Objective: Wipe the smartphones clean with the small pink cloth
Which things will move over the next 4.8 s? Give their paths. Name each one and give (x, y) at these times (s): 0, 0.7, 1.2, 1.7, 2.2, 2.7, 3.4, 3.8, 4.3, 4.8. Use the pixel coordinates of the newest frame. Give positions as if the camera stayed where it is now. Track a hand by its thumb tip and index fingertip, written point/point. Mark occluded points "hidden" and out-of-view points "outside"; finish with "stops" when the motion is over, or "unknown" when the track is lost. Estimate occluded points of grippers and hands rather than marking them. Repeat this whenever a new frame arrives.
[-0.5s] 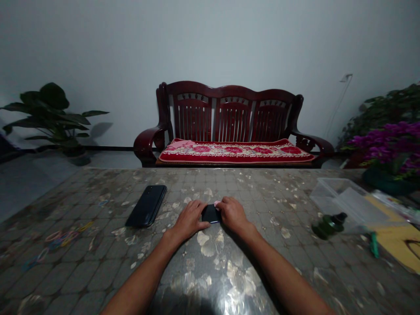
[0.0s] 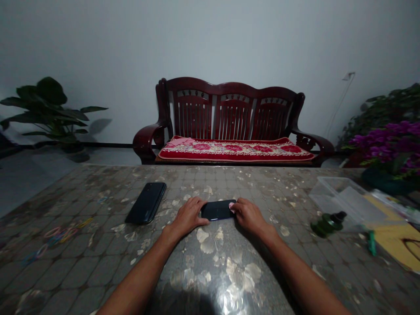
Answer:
small pink cloth: (232, 207) (221, 213) (211, 215) (212, 211) (203, 212) (208, 212) (228, 200) (217, 208) (221, 207) (229, 206)
right hand: (235, 208)/(231, 211) (224, 216)/(221, 217) (213, 220)/(212, 220) (214, 217)/(212, 217) (205, 216)/(203, 217) (211, 215)/(208, 215) (229, 203)/(225, 202) (221, 211)/(216, 209) (224, 211)/(219, 209) (233, 208)/(228, 206)

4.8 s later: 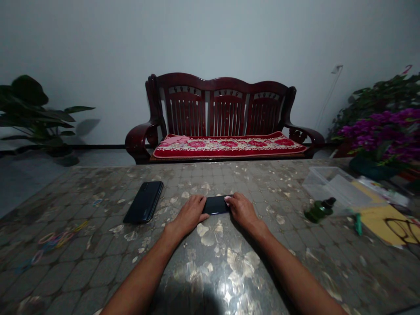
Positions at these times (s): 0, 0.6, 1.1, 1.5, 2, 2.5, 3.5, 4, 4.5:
black smartphone with blue edge: (217, 205) (220, 204) (223, 200) (222, 199) (223, 202) (218, 204) (229, 191) (266, 186) (276, 185)
small pink cloth: (227, 200) (230, 195) (234, 191) (235, 193) (219, 221) (223, 224) stops
left hand: (206, 216)/(208, 202) (206, 215)/(214, 203) (206, 209)/(212, 204) (208, 205)/(211, 203) (207, 212)/(211, 204) (205, 213)/(212, 198) (205, 205)/(208, 187) (202, 208)/(204, 195) (202, 207)/(206, 199)
right hand: (231, 202)/(226, 200) (233, 199)/(227, 197) (238, 195)/(230, 191) (235, 198)/(229, 194) (223, 224)/(219, 228) (225, 208)/(220, 195) (233, 200)/(234, 181) (266, 191)/(272, 177) (275, 189)/(282, 178)

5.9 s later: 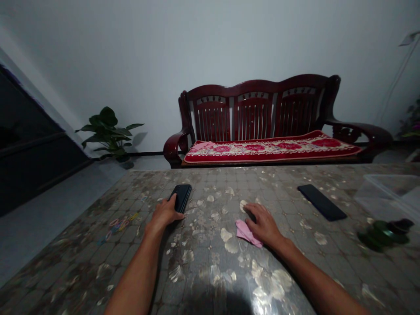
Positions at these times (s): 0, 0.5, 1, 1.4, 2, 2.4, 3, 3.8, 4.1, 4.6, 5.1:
black smartphone: (178, 199) (178, 201) (167, 206) (166, 210) (217, 218) (230, 212) (237, 212) stops
small pink cloth: (247, 233) (247, 233) (247, 233) (244, 232) (256, 214) (268, 206) (271, 206) (269, 206) (267, 206) (265, 206) (255, 197)
left hand: (181, 216)/(174, 195) (177, 219)/(172, 196) (167, 221)/(162, 200) (160, 227)/(168, 205) (206, 216)/(223, 220) (222, 213)/(233, 214) (233, 216)/(236, 206) (232, 235)/(234, 211) (231, 234)/(235, 213) (232, 231)/(236, 216) (233, 230)/(238, 225)
right hand: (249, 219)/(243, 209) (250, 219)/(243, 210) (245, 228)/(239, 214) (240, 244)/(235, 221) (253, 210)/(250, 208) (265, 201)/(263, 198) (268, 200)/(268, 197) (268, 203)/(269, 199) (265, 204)/(266, 199) (263, 204)/(264, 199) (253, 197)/(251, 197)

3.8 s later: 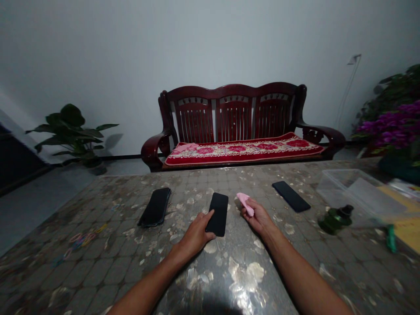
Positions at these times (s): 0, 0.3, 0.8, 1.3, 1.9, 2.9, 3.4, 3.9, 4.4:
small pink cloth: (245, 204) (243, 204) (242, 204) (233, 197) (222, 199) (218, 194) (214, 195) (213, 192) (220, 191)
left hand: (211, 236)/(213, 212) (210, 235)/(214, 214) (211, 232)/(215, 217) (213, 231)/(217, 226) (213, 231)/(219, 226) (215, 232)/(225, 229) (215, 231)/(223, 228) stops
right hand: (245, 202)/(246, 197) (242, 202)/(243, 197) (240, 202)/(241, 197) (231, 197)/(230, 196) (224, 202)/(221, 201) (222, 196)/(217, 195) (217, 195)/(214, 196) (216, 195)/(213, 195) (221, 194)/(220, 195)

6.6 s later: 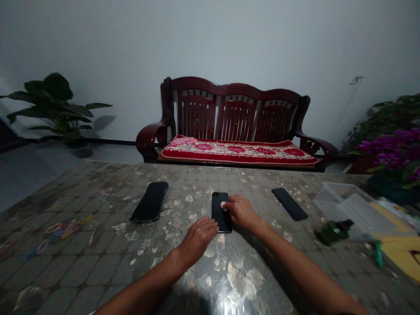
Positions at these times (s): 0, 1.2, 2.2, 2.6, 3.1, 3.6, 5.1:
black smartphone: (221, 213) (220, 214) (216, 210) (217, 211) (217, 211) (216, 211) (211, 212)
small pink cloth: (224, 206) (219, 225) (233, 202) (235, 208) (234, 208) (232, 204) (212, 201)
left hand: (216, 230)/(220, 231) (210, 200)/(226, 195) (196, 219)/(207, 199) (200, 223)/(204, 201) (200, 222)/(204, 202) (201, 223)/(205, 205) (201, 225)/(207, 208)
right hand: (228, 208)/(223, 209) (220, 231)/(220, 230) (235, 206)/(231, 205) (237, 211)/(234, 212) (237, 213)/(233, 214) (234, 207)/(232, 208) (214, 206)/(212, 205)

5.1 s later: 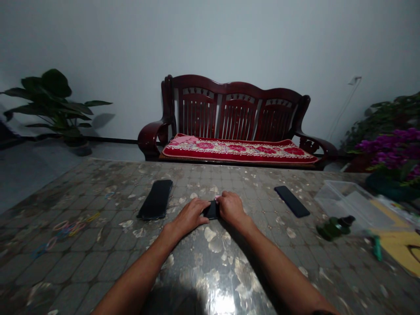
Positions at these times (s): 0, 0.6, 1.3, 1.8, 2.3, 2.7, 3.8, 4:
black smartphone: (217, 209) (218, 208) (219, 209) (220, 209) (221, 208) (222, 208) (226, 202) (225, 202)
small pink cloth: (217, 199) (227, 199) (229, 205) (226, 206) (219, 209) (237, 199) (242, 194) (242, 189)
left hand: (206, 222)/(212, 205) (206, 222)/(212, 201) (206, 221)/(211, 201) (206, 221)/(212, 202) (207, 221)/(212, 208) (208, 220)/(213, 209) (208, 207)/(212, 203) (207, 205)/(211, 202)
right hand: (219, 203)/(217, 203) (228, 202)/(226, 203) (230, 207)/(228, 208) (228, 209)/(225, 210) (223, 212)/(220, 212) (240, 201)/(235, 198) (240, 192)/(238, 193) (242, 189)/(238, 189)

